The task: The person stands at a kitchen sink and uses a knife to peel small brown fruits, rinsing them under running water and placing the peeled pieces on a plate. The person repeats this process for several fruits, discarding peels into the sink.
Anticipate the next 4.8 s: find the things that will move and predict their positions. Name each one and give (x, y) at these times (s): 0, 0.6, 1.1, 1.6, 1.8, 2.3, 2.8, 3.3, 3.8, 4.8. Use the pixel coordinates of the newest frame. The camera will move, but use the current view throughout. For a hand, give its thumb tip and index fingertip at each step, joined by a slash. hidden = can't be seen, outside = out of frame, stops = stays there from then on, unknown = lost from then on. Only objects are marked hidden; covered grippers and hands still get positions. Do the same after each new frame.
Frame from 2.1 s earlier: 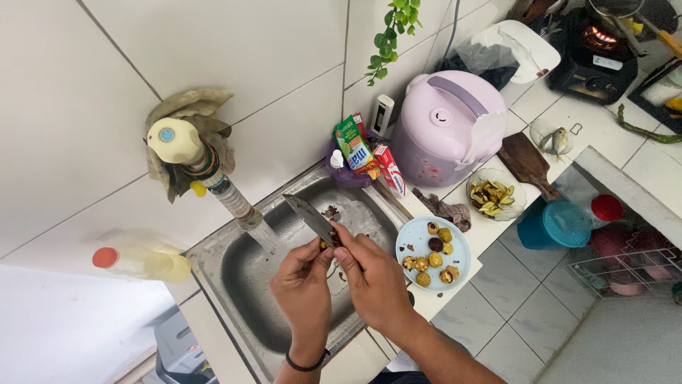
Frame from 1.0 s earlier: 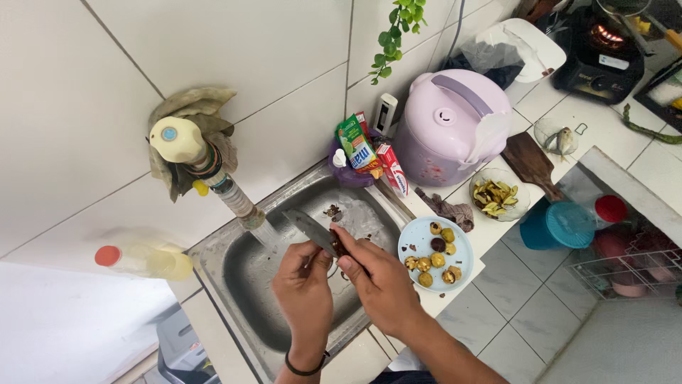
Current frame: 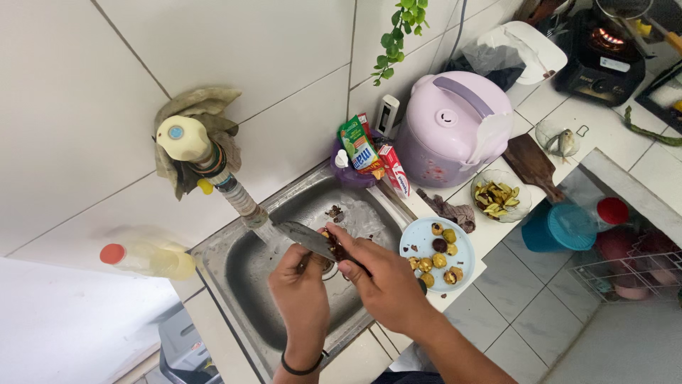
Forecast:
kitchen knife with black handle: (332, 247) (341, 241) (332, 237) (331, 238) (332, 229) (326, 240) (329, 230) (326, 237) (335, 235) (276, 246)
small partly peeled yellow fruit: (324, 239) (330, 244) (326, 244) (324, 242) (323, 239) (319, 249) (322, 241) (325, 244) (318, 236) (272, 254)
left hand: (320, 249)/(324, 240) (326, 247)/(324, 239) (322, 245)/(324, 237) (320, 245)/(321, 235) (321, 245)/(322, 234) (316, 244)/(318, 236) (324, 250)/(322, 242) (320, 247)/(320, 241) (316, 244)/(315, 238) (272, 256)/(272, 248)
right hand: (340, 266)/(332, 222) (349, 246)/(335, 221) (337, 254)/(335, 213) (335, 253)/(334, 214) (336, 247)/(333, 217) (330, 257)/(330, 214) (334, 244)/(330, 222) (328, 252)/(329, 222) (335, 247)/(326, 230) (280, 257)/(283, 238)

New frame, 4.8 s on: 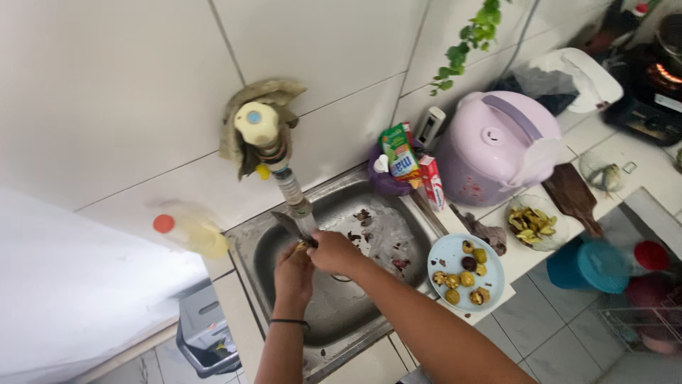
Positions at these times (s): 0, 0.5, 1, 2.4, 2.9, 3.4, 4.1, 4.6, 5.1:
kitchen knife with black handle: (307, 239) (351, 246) (409, 279) (527, 300) (493, 280) (431, 261) (413, 246) (412, 230) (408, 242)
small partly peeled yellow fruit: (302, 246) (313, 254) (387, 273) (480, 276) stops
small dark brown fruit: (469, 263) (469, 263) (469, 263) (459, 259) (316, 238) (374, 234) (396, 229) (396, 234) (391, 231)
left hand: (300, 248)/(300, 240) (313, 247)/(313, 242) (375, 282)/(380, 267) (458, 266)/(466, 249) (315, 230)/(319, 232) (368, 239)/(375, 220) (395, 239)/(397, 217) (397, 242)/(394, 220) (393, 240)/(391, 216)
right hand: (310, 250)/(314, 232) (348, 257)/(331, 231) (390, 281)/(391, 275) (506, 282)/(501, 268) (478, 282)/(470, 265) (420, 262)/(418, 232) (418, 262)/(415, 220) (415, 252)/(411, 212) (411, 256)/(411, 214)

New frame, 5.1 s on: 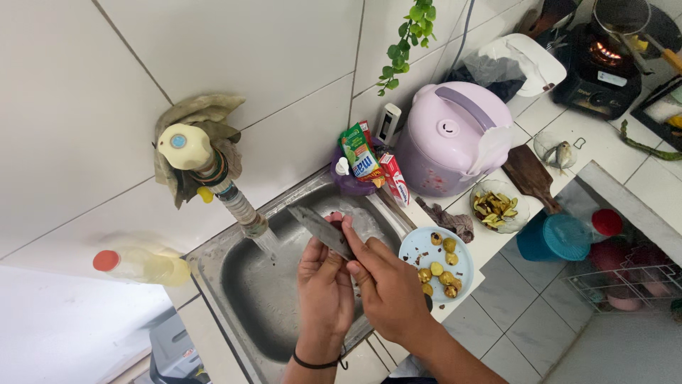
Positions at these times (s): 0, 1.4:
kitchen knife with black handle: (346, 247) (361, 236)
small dark brown fruit: (335, 237) (349, 241)
left hand: (338, 246)/(334, 221) (342, 251)/(344, 233)
right hand: (351, 262)/(347, 219) (364, 257)/(362, 220)

